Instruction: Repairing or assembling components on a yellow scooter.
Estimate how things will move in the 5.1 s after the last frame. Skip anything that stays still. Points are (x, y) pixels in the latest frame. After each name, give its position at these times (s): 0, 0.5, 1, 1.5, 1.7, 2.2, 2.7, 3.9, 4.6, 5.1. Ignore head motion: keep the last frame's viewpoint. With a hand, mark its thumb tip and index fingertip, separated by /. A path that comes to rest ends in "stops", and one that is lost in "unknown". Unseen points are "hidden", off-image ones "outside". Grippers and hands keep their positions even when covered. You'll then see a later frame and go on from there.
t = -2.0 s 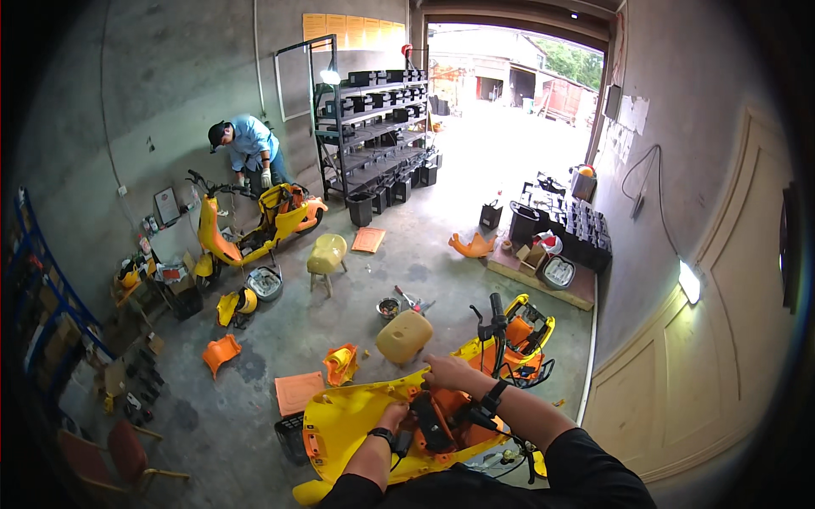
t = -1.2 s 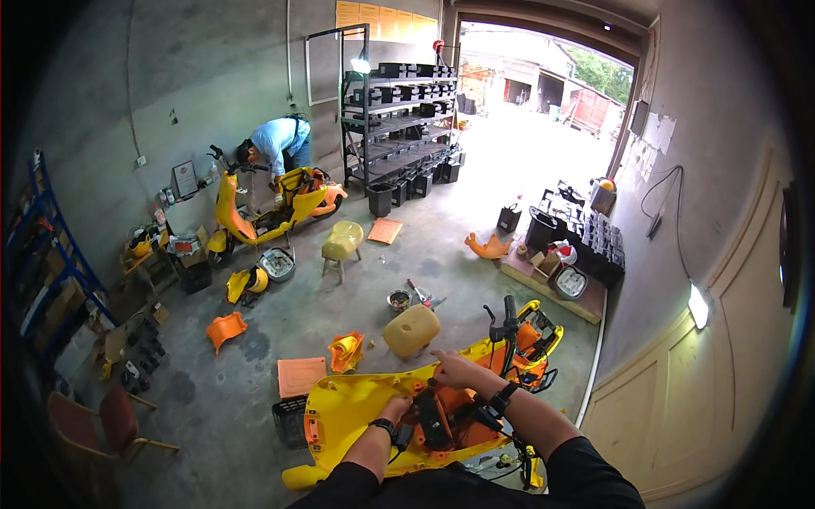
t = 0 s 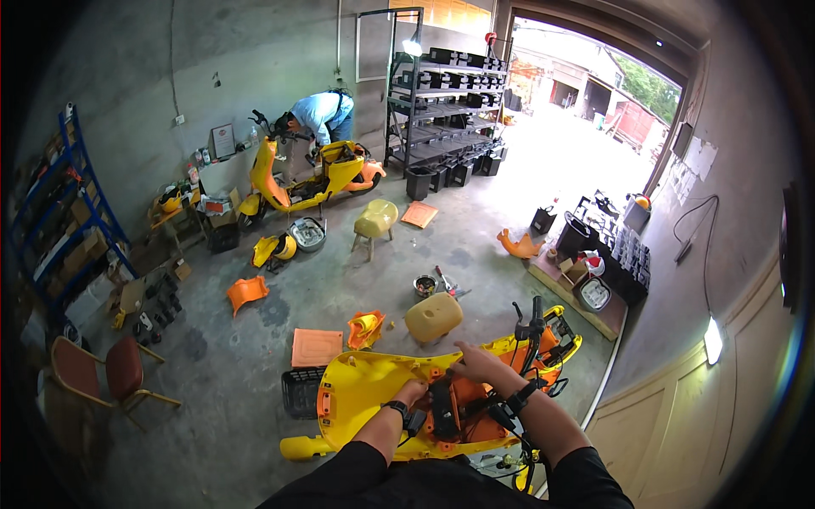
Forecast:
screwdriver with black and orange handle: (451, 369) (455, 370) (452, 372) (455, 374) (458, 375) (450, 376) (450, 379) (475, 416) (449, 393) (335, 386)
left hand: (427, 381)/(431, 388) (428, 382)/(432, 389) (430, 382)/(434, 388) (430, 385)/(435, 388) (430, 385)/(434, 386) (427, 377)/(425, 375) (291, 438)/(290, 434) (336, 403)/(323, 384) (383, 395)/(373, 379) (355, 394)/(355, 390)
right hand: (453, 365)/(459, 347) (458, 368)/(458, 347) (459, 363)/(456, 350) (456, 370)/(471, 368) (457, 373)/(472, 371) (461, 385)/(472, 375) (461, 382)/(468, 375) (484, 429)/(494, 426) (462, 411)/(462, 413) (407, 420)/(410, 412)

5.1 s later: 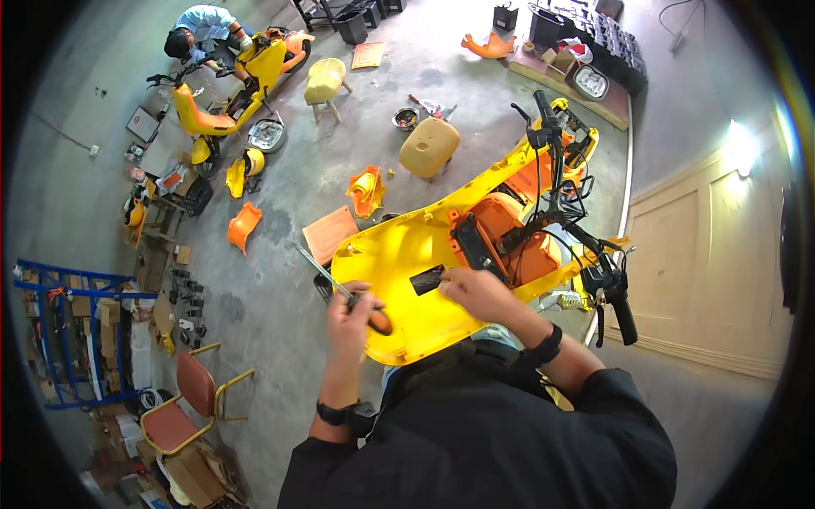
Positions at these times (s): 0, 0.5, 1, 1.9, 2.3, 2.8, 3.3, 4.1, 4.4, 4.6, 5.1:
screwdriver with black and orange handle: (348, 295) (460, 236) (491, 227) (479, 208) (473, 208) (474, 207) (465, 204) hidden hidden hidden hidden
left hand: (372, 293)/(372, 287) (467, 227)/(473, 231) (452, 245)/(452, 231) (460, 236)/(457, 232) (460, 236)/(458, 233) (460, 235)/(458, 234) (459, 233)/(457, 230) (451, 236)/(453, 231) stops
right hand: (444, 294)/(444, 280) (483, 244)/(487, 243) (502, 217)/(515, 225) (480, 197)/(503, 195) (479, 216)/(472, 195) (475, 196)/(479, 188) (458, 201)/(479, 198) (450, 199)/(462, 188) (453, 208)/(449, 184) (456, 203)/(460, 188) (449, 207)/(446, 187)

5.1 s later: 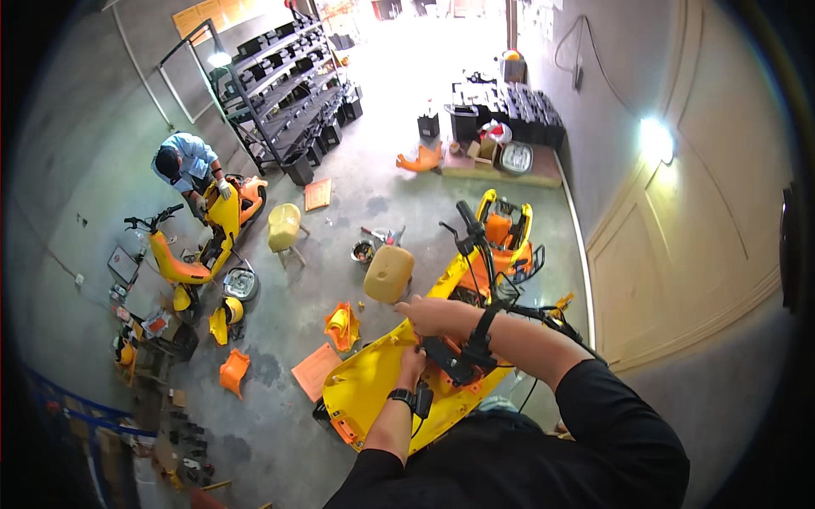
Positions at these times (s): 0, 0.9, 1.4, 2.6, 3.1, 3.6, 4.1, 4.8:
screwdriver with black and orange handle: hidden (430, 323) (419, 325) (422, 328) (421, 334) (413, 331) (418, 329) (420, 323)
right hand: (409, 327)/(403, 311) (425, 316)/(432, 301) (426, 327)/(408, 312) (421, 321)/(416, 309) (416, 326)/(410, 309) (412, 329)/(396, 321) (416, 321)/(404, 309) (416, 317)/(408, 305)

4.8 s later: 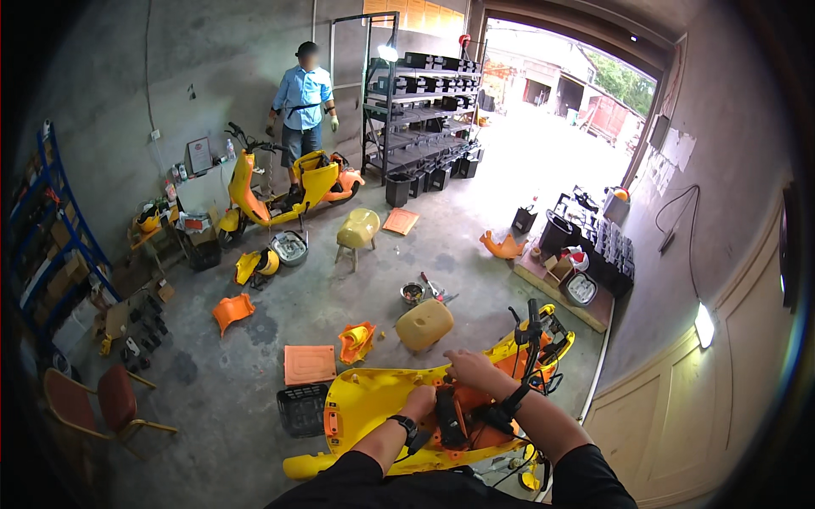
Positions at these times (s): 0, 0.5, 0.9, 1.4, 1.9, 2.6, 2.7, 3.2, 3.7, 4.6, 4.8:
left hand: (433, 395)/(432, 396) (432, 412)/(430, 403) (437, 396)/(434, 394) (441, 394)/(441, 392) stops

